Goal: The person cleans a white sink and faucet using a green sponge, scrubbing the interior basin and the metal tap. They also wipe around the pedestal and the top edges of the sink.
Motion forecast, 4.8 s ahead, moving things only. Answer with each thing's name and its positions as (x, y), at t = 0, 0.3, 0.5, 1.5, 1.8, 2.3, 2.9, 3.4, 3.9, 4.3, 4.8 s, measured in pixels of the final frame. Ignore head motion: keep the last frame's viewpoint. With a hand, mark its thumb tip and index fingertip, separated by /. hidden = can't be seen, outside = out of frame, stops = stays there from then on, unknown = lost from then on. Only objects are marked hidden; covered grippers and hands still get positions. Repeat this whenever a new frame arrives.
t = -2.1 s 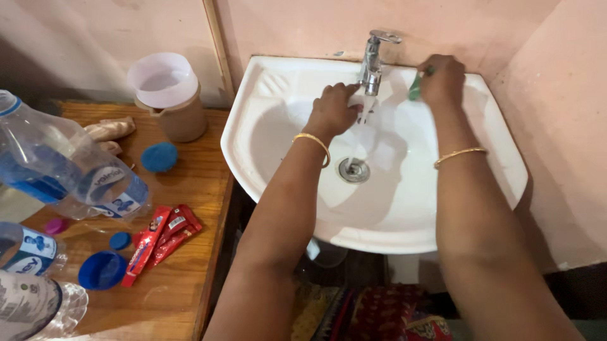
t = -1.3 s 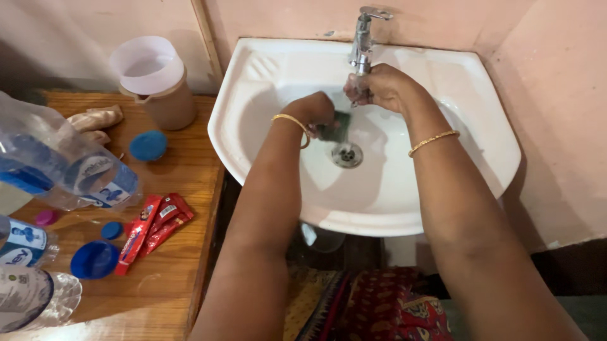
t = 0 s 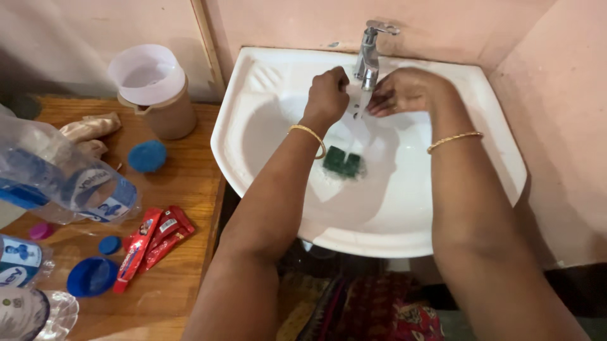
chrome faucet lever handle: (382, 27) (382, 27) (382, 27) (373, 28) (375, 29) (375, 32) (377, 34) (384, 28) (384, 28) (378, 26) (370, 34)
left hand: (340, 87)/(344, 83) (337, 70)/(332, 79) (352, 86)/(347, 84) (373, 91)/(364, 95) (339, 83)/(342, 83) (342, 89)/(344, 80) (351, 99)/(357, 78) (338, 83)/(342, 74) (358, 97)/(357, 93) (362, 91)/(359, 91) (363, 94)/(361, 92)
right hand: (383, 85)/(371, 96) (371, 90)/(356, 103) (368, 99)/(365, 106) (365, 51)/(378, 45) (367, 94)/(357, 103) (373, 44)/(386, 36) (374, 35)/(381, 34) (380, 80)/(369, 88) (380, 100)/(389, 100) (385, 2)/(378, 15) (355, 49)/(379, 34)

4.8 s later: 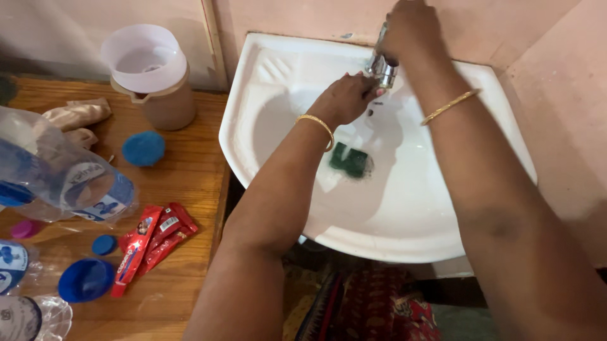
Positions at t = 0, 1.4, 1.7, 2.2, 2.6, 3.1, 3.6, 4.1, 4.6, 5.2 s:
chrome faucet lever handle: (389, 26) (400, 23) (399, 24) (411, 24) stops
left hand: (380, 90)/(377, 88) (346, 109)/(351, 62) (355, 116)/(366, 69) (362, 116)/(367, 72) (348, 114)/(343, 60) (369, 123)/(379, 87) (363, 106)/(345, 51) (378, 99)/(360, 53) (365, 111)/(343, 69) (355, 117)/(353, 66)
right hand: (373, 41)/(399, 27) (405, 82)/(402, 79) (387, 55)/(406, 42) (431, 52)/(428, 45) (370, 95)/(366, 103) (408, 84)/(391, 67) (399, 80)/(393, 62) (394, 82)/(394, 66) (372, 121)/(368, 129) (358, 126)/(362, 82)

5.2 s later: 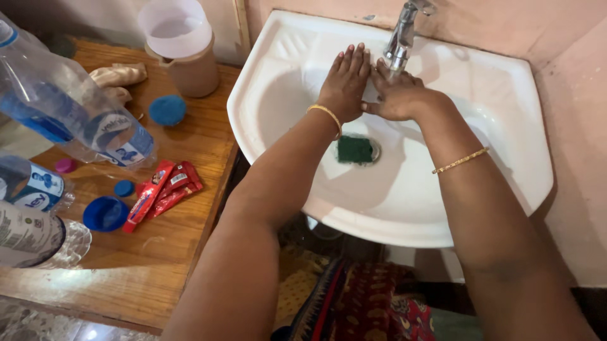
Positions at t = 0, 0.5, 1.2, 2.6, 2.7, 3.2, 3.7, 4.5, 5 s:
left hand: (364, 103)/(365, 50) (359, 62)/(359, 41) (349, 55)/(332, 33) (308, 50)/(286, 18) (312, 53)/(295, 22) (336, 52)/(309, 25) (342, 67)/(329, 29) (272, 74)/(270, 47) (302, 122)/(290, 73)
right hand: (363, 110)/(373, 67) (363, 89)/(378, 62) (367, 86)/(383, 60) (365, 83)/(381, 60) (364, 84)/(382, 60) (363, 87)/(381, 59) (365, 89)/(382, 61) (368, 90)/(385, 60) (369, 91)/(387, 58)

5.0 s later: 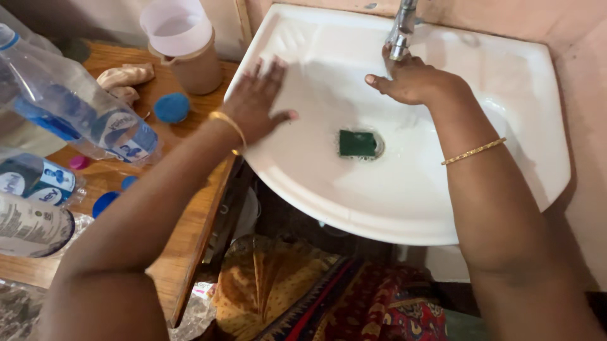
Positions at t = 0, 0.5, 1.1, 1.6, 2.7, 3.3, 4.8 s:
left hand: (298, 116)/(286, 66) (320, 42)/(292, 10) (355, 73)/(361, 43) (376, 54)/(373, 30) (373, 69)/(377, 36) (373, 74)/(378, 38) (372, 72)/(380, 51)
right hand: (370, 80)/(389, 43) (369, 84)/(390, 46) (367, 86)/(392, 51) (362, 87)/(392, 58) (393, 61)/(424, 38) (455, 40)/(508, 38) (439, 39)/(493, 34)

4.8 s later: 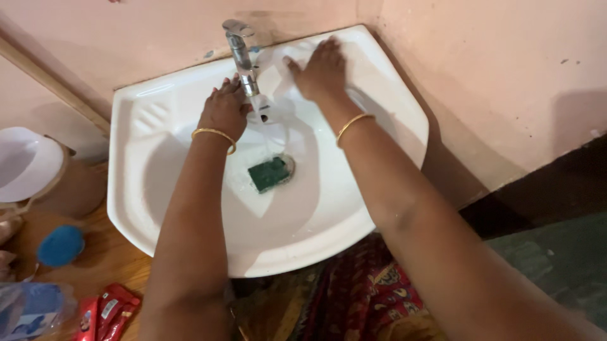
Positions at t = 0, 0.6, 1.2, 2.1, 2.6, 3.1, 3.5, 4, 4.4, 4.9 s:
left hand: (249, 109)/(246, 88) (249, 105)/(241, 78) (240, 103)/(239, 90) (251, 108)/(247, 84) (256, 112)/(251, 87) (247, 110)/(243, 81) (247, 111)/(238, 77) (250, 116)/(241, 83) stops
right hand: (288, 59)/(328, 38) (297, 103)/(312, 105) (272, 85)/(274, 90) (296, 50)/(323, 20) (372, 115)/(376, 81) (305, 218)/(314, 191) (264, 101)/(260, 110) (310, 74)/(313, 86) (335, 64)/(353, 42) (303, 71)/(319, 45)

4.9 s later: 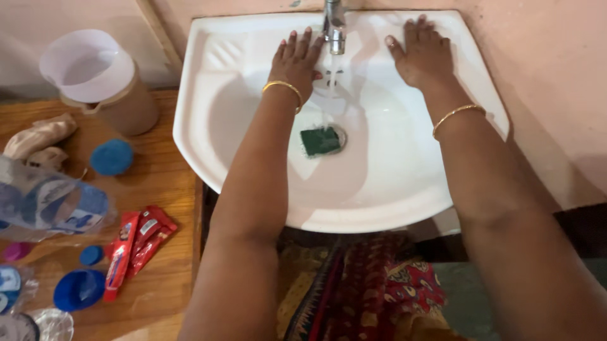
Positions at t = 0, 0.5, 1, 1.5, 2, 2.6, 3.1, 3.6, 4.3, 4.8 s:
left hand: (319, 75)/(320, 37) (320, 73)/(315, 33) (338, 73)/(349, 61) (328, 78)/(328, 72) (309, 44)/(302, 35) (232, 136)/(188, 96) (325, 184)/(301, 151) (337, 65)/(338, 77) (224, 121)/(224, 88) (271, 187)/(259, 151)
right hand: (390, 39)/(410, 18) (312, 96)/(316, 52) (357, 70)/(355, 66) (370, 81)/(374, 95) (350, 68)/(341, 78) (348, 77)/(349, 80) (350, 75)/(346, 83) (377, 80)/(367, 84) (365, 88)/(369, 88) (363, 95)/(367, 94)

